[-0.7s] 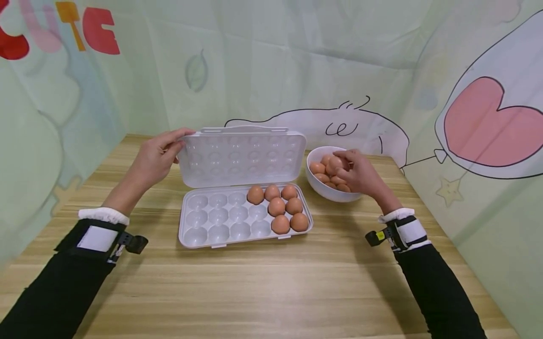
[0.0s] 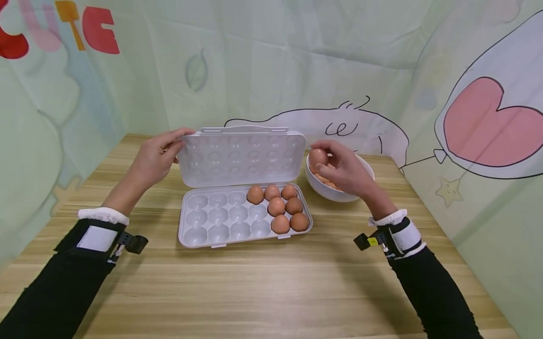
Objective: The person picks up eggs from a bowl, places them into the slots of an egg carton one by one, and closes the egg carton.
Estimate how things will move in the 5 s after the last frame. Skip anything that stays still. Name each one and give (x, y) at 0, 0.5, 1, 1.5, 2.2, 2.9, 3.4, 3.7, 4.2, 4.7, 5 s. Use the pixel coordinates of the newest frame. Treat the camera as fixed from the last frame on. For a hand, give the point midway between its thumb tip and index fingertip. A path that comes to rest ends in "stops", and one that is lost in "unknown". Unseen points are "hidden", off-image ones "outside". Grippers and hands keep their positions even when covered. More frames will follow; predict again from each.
brown egg: (318, 158) (292, 168) (279, 178) (270, 188) (260, 201) (258, 209) stops
right hand: (304, 157) (281, 168) (268, 179) (260, 189) (248, 203) (246, 209) (245, 211) (245, 211) (243, 209) (249, 200) (260, 193)

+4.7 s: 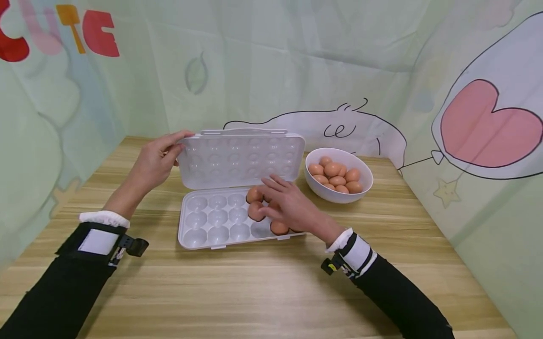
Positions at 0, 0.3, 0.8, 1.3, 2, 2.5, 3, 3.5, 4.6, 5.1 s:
brown egg: (331, 169) (331, 169) hidden hidden (329, 169) (329, 169) (331, 167) (343, 164) (310, 167) (283, 190)
right hand: (249, 202) (260, 194) (292, 178) (316, 170) (315, 174) (317, 174) (315, 169) (326, 164) (299, 164) (268, 191)

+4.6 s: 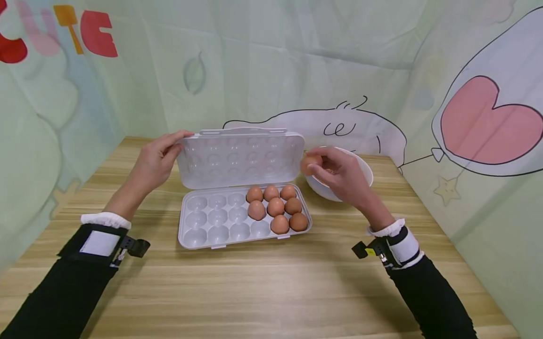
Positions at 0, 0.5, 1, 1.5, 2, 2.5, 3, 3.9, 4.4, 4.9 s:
brown egg: (310, 166) (283, 190) (263, 212) (260, 221) (260, 225) stops
right hand: (298, 163) (267, 191) (248, 217) (246, 223) (245, 226) (245, 228) (248, 227) (247, 221) (270, 194) (303, 170)

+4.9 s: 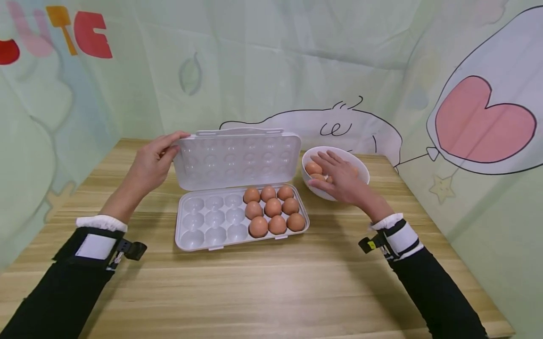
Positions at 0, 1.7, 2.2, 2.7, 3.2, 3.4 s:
brown egg: hidden (348, 183) (348, 183) (348, 176) (340, 166) (330, 163)
right hand: (300, 170) (332, 185) (334, 184) (340, 179) (326, 167) (316, 164)

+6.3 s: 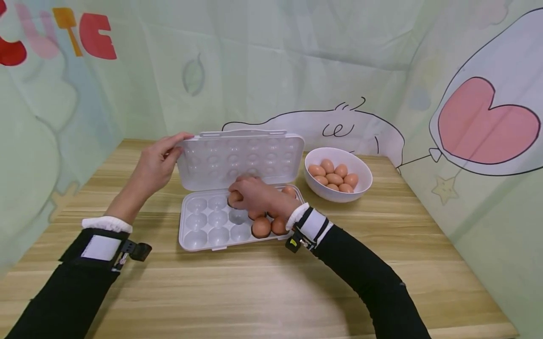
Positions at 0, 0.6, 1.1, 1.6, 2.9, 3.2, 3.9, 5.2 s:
right hand: (229, 200) (225, 200) (220, 199) (221, 192) (299, 172) (317, 168) (332, 175) unknown

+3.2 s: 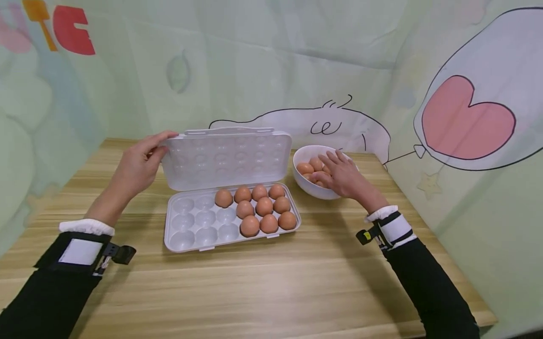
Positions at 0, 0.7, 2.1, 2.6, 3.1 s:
brown egg: hidden hidden hidden (335, 176) (327, 157)
right hand: (306, 165) (320, 172) unknown

